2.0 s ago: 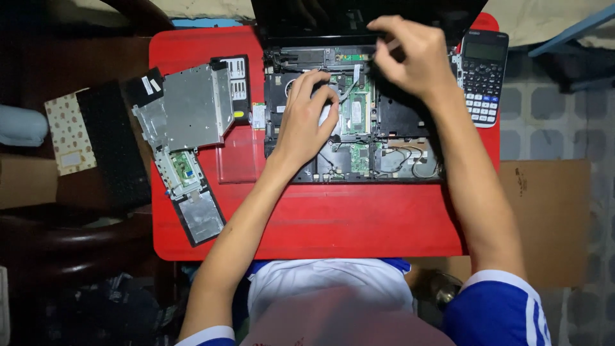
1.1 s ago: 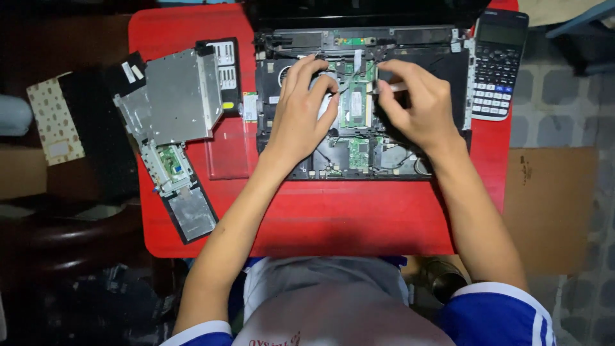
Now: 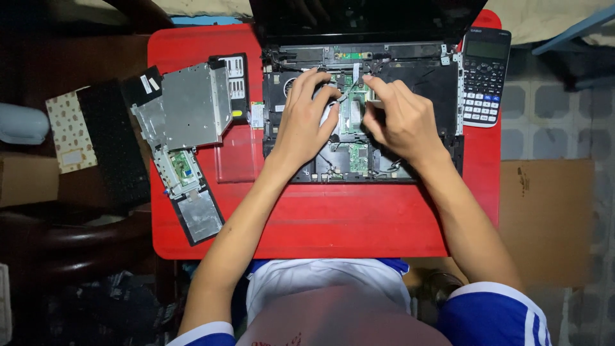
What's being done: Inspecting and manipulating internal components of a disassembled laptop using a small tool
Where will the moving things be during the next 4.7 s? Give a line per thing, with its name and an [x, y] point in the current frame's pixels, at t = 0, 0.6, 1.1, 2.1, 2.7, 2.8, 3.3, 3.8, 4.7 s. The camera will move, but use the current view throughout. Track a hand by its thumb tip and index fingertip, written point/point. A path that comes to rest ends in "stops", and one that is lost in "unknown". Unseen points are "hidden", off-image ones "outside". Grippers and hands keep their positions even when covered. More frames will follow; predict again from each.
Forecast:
right hand: [369, 98]/[365, 79] [374, 99]/[365, 88] [374, 97]/[367, 88] [379, 89]/[377, 81] [380, 89]/[376, 81] [380, 91]/[376, 82] [375, 96]/[372, 85] stops

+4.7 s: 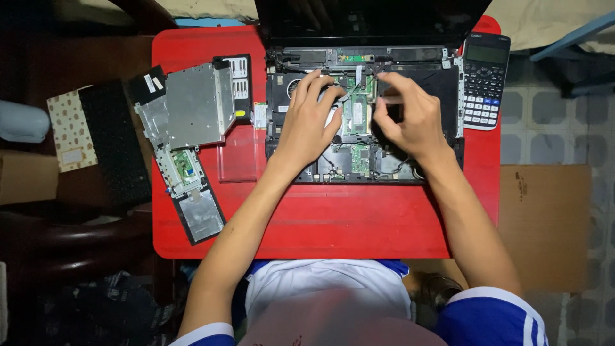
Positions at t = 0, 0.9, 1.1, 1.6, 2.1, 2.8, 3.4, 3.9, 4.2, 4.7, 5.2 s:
right hand: [378, 97]/[375, 78] [385, 99]/[380, 77] [378, 96]/[376, 88] [377, 92]/[376, 85] [389, 88]/[394, 67] [380, 94]/[381, 89] [384, 103]/[377, 76] [382, 100]/[387, 69] [387, 91]/[389, 75] [393, 95]/[391, 82] [381, 109]/[374, 88]

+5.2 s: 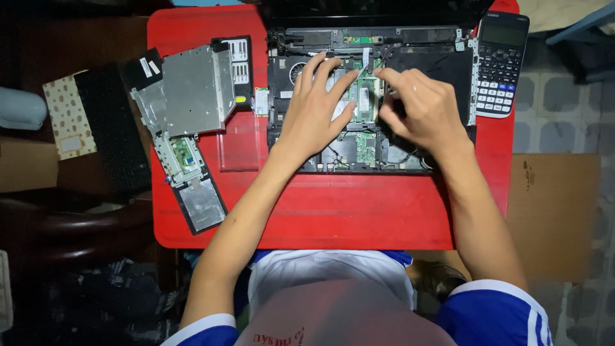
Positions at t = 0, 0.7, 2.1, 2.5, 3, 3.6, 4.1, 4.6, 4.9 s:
small white screwdriver: [392, 94] [395, 96] [407, 91] [435, 64] [411, 35] [408, 38] [404, 40] stops
right hand: [389, 95]/[381, 72] [391, 96]/[385, 63] [397, 86]/[400, 63] [426, 52]/[437, 44] [403, 28]/[404, 18] [400, 29]/[405, 18] [396, 33]/[400, 22] stops

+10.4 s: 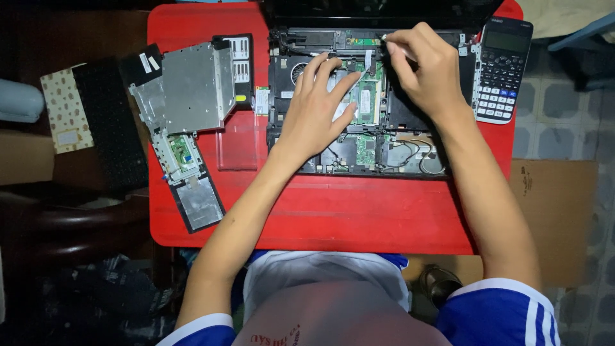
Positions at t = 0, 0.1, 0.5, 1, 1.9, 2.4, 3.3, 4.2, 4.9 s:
small white screwdriver: [401, 49] [402, 49] [397, 47] [398, 45] [394, 46] [379, 51] [381, 43] [387, 44] [399, 42]
left hand: [353, 101]/[356, 75] [354, 101]/[356, 74] [354, 101]/[357, 74] [354, 101]/[356, 74] [353, 101]/[356, 75] [353, 101]/[357, 74] [354, 100]/[356, 75] [353, 100]/[356, 74] [313, 79]/[319, 48]
right hand: [392, 43]/[390, 39] [393, 42]/[390, 40] [390, 42]/[390, 40] [396, 37]/[393, 37] [393, 40]/[393, 40] [378, 50]/[373, 39] [381, 40]/[377, 37] [386, 43]/[383, 32] [398, 41]/[394, 39]

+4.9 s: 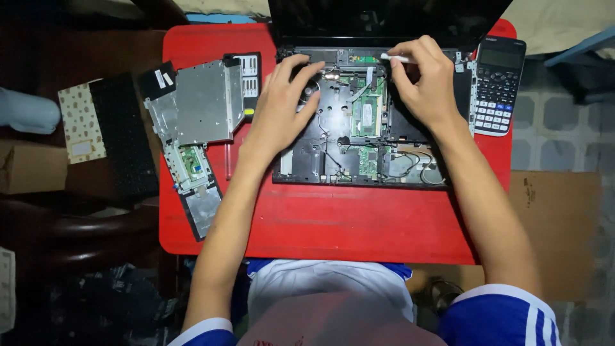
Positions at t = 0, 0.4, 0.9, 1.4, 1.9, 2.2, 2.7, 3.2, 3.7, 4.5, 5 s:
small white screwdriver: [397, 59] [402, 59] [413, 50] [348, 52] [350, 60] [356, 58] [368, 41] [360, 46] [357, 47] [358, 40] [362, 48]
left hand: [316, 93]/[321, 64] [272, 72]/[276, 53] [272, 73]/[275, 57] [267, 76]/[278, 59] [280, 77]/[284, 53] [294, 84]/[301, 61] [296, 85]/[303, 59] [297, 85]/[303, 60] [298, 85]/[303, 61] [308, 84]/[302, 61] [331, 97]/[327, 70]
right hand: [396, 58]/[392, 56] [397, 50]/[399, 47] [410, 42]/[408, 38] [346, 42]/[351, 55] [348, 50]/[343, 46] [352, 49]/[347, 45] [364, 32]/[367, 39] [358, 39]/[360, 25] [354, 42]/[356, 8] [353, 37]/[350, 24] [355, 40]/[350, 26]

